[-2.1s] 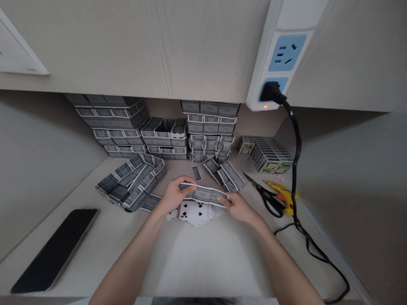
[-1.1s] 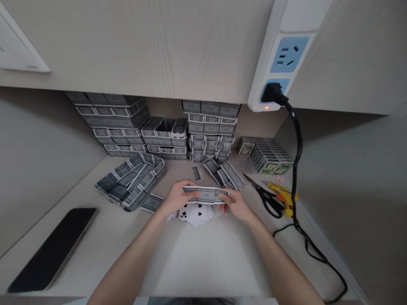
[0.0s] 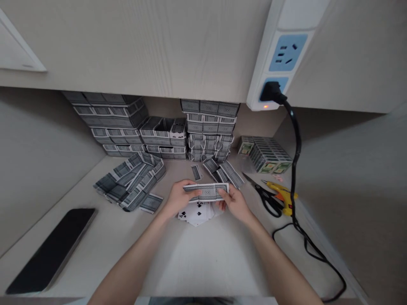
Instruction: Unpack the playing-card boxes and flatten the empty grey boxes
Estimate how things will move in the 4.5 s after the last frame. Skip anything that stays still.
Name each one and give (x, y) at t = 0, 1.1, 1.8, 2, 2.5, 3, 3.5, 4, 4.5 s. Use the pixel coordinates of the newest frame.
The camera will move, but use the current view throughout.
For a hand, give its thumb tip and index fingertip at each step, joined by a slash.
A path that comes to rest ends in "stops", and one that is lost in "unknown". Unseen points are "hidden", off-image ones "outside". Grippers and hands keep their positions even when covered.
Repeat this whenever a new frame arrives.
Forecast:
long grey card strip: (206, 192) (205, 195) (215, 187) (217, 181) (220, 181) (218, 181) (225, 184) stops
grey-backed spade playing card: hidden hidden (190, 211) (190, 211) (194, 209) (193, 208) (189, 189) (195, 187) (195, 187)
left hand: (201, 190)/(197, 187) (207, 193)/(203, 191) (198, 189)/(200, 178) (195, 222)/(200, 192) (195, 223)/(202, 201) (193, 224)/(195, 204) (195, 188)/(193, 189) (202, 194)/(196, 175) (201, 194)/(202, 176)
right hand: (220, 190)/(218, 191) (217, 195)/(208, 191) (229, 187)/(223, 213) (235, 183)/(225, 208) (237, 181)/(225, 197) (233, 181)/(225, 194) (231, 182)/(233, 189) (230, 181)/(229, 188) (229, 181)/(226, 188)

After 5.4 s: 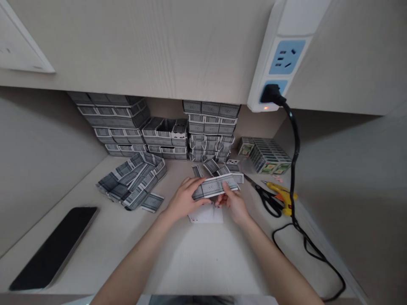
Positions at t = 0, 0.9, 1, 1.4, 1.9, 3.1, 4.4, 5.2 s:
left hand: (210, 202)/(208, 180) (213, 204)/(209, 179) (213, 204)/(210, 179) (199, 181)/(198, 178) (203, 184)/(199, 185) (202, 187)/(211, 184) (202, 185)/(213, 183) (197, 182)/(209, 186)
right hand: (225, 184)/(222, 196) (220, 187)/(217, 201) (218, 188)/(216, 201) (225, 183)/(220, 195) (223, 185)/(217, 195) (223, 188)/(222, 185) (216, 191)/(217, 189) (214, 194)/(212, 192)

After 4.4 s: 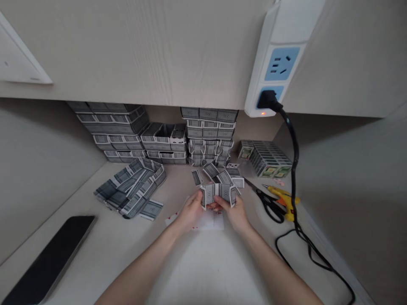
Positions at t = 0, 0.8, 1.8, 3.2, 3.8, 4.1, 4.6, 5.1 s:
long grey card strip: (218, 194) (214, 196) (210, 193) (201, 192) (203, 180) (209, 186) (214, 188) (215, 189)
folded grey card strip: (226, 179) (226, 179) (226, 179) (228, 184) (226, 187) (217, 186) (219, 188) (220, 183)
left hand: (201, 191)/(213, 189) (196, 189)/(209, 192) (192, 187)/(194, 203) (199, 191)/(201, 190) (200, 190)/(200, 188) (209, 203)/(211, 195) (210, 205)/(214, 199) (213, 209)/(212, 201)
right hand: (216, 198)/(217, 195) (213, 200)/(212, 198) (233, 189)/(213, 200) (225, 192)/(233, 178) (227, 189)/(227, 184) (218, 195)/(221, 186) (217, 197)/(220, 189) (221, 194)/(220, 185)

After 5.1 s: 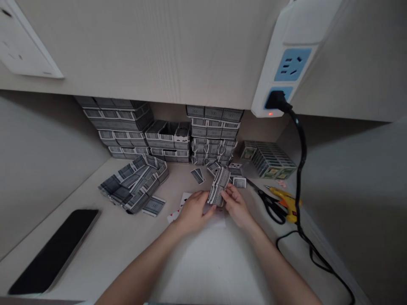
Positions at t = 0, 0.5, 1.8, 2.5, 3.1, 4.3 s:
long grey card strip: (218, 187) (207, 182) (192, 183) stops
folded grey card strip: (223, 182) (213, 172) (201, 179) stops
flat grey card sleeve: (153, 206) (153, 206) (153, 206) (152, 205) (192, 197) (191, 197)
three of spades card: hidden (199, 203) (201, 204) (200, 204) (212, 189) (210, 196)
left hand: (215, 207)/(214, 199) (193, 185)/(198, 177) (196, 194)/(202, 191) (151, 217)/(169, 204) (195, 204)/(200, 185) (195, 205)/(198, 187)
right hand: (223, 192)/(222, 184) (222, 193)/(221, 190) (204, 217)/(202, 206) (212, 213)/(208, 198) (217, 203)/(220, 184) (220, 197)/(217, 187)

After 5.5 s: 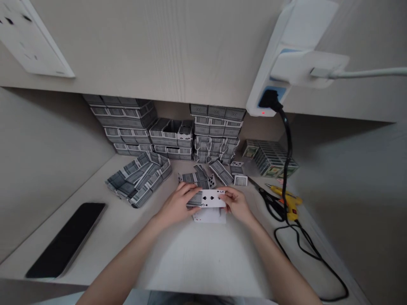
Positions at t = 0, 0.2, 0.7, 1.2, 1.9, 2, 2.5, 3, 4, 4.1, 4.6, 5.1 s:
flat grey card sleeve: (195, 199) (196, 201) (198, 203) (185, 184) (186, 187) (185, 187) (183, 191) (190, 201) (227, 193) (235, 186) (251, 179) (223, 192)
three of spades card: (213, 198) (213, 200) (212, 202) (196, 180) (197, 181) (196, 181) (186, 182) (186, 185) (222, 178) (234, 171) (255, 169) hidden
two of spades card: hidden hidden hidden (201, 202) (211, 194) (209, 195) (209, 197) (208, 208) (206, 215) stops
left hand: (200, 208)/(204, 190) (201, 210)/(205, 192) (204, 211)/(206, 194) (190, 190)/(188, 174) (192, 193)/(189, 178) (192, 193)/(187, 179) (187, 185)/(186, 182) (190, 188)/(186, 184) (182, 183)/(180, 179) (181, 184)/(178, 177) (177, 190)/(181, 176) (201, 203)/(205, 196)
right hand: (219, 195)/(217, 192) (218, 196)/(216, 193) (215, 198)/(211, 192) (206, 213)/(206, 193) (216, 198)/(216, 186) (217, 196)/(217, 189) (216, 197)/(216, 197) (214, 201)/(212, 199) (226, 191)/(226, 187) (234, 186)/(236, 182) (247, 182)/(248, 176) (220, 197)/(225, 188)

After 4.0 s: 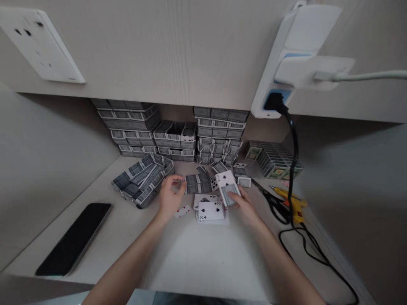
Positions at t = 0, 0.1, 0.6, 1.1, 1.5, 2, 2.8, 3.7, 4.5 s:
flat grey card sleeve: (230, 194) (238, 187) (255, 181) (227, 193) (228, 195) (228, 197) stops
three of spades card: (225, 180) (238, 172) (259, 170) hidden hidden hidden hidden hidden hidden
two of spades card: (211, 211) (211, 211) (211, 211) (211, 211) (212, 222) (209, 211) (205, 208) stops
grey card tray with flattened pieces: (143, 180) (143, 180) (143, 180) (143, 180) (143, 180) (143, 180) (143, 178) hidden (147, 187)
left hand: (185, 184)/(183, 181) (184, 185)/(181, 178) (180, 192)/(184, 177) (204, 205)/(208, 198) (209, 231)/(215, 202) (204, 205)/(208, 197) (167, 182)/(164, 175) unknown
right hand: (230, 193)/(229, 189) (238, 187)/(239, 184) (250, 184)/(252, 177) (223, 198)/(228, 189) (226, 199)/(231, 191) (226, 203)/(228, 191) (227, 199)/(226, 192) (223, 204)/(226, 191) (225, 200)/(226, 191)

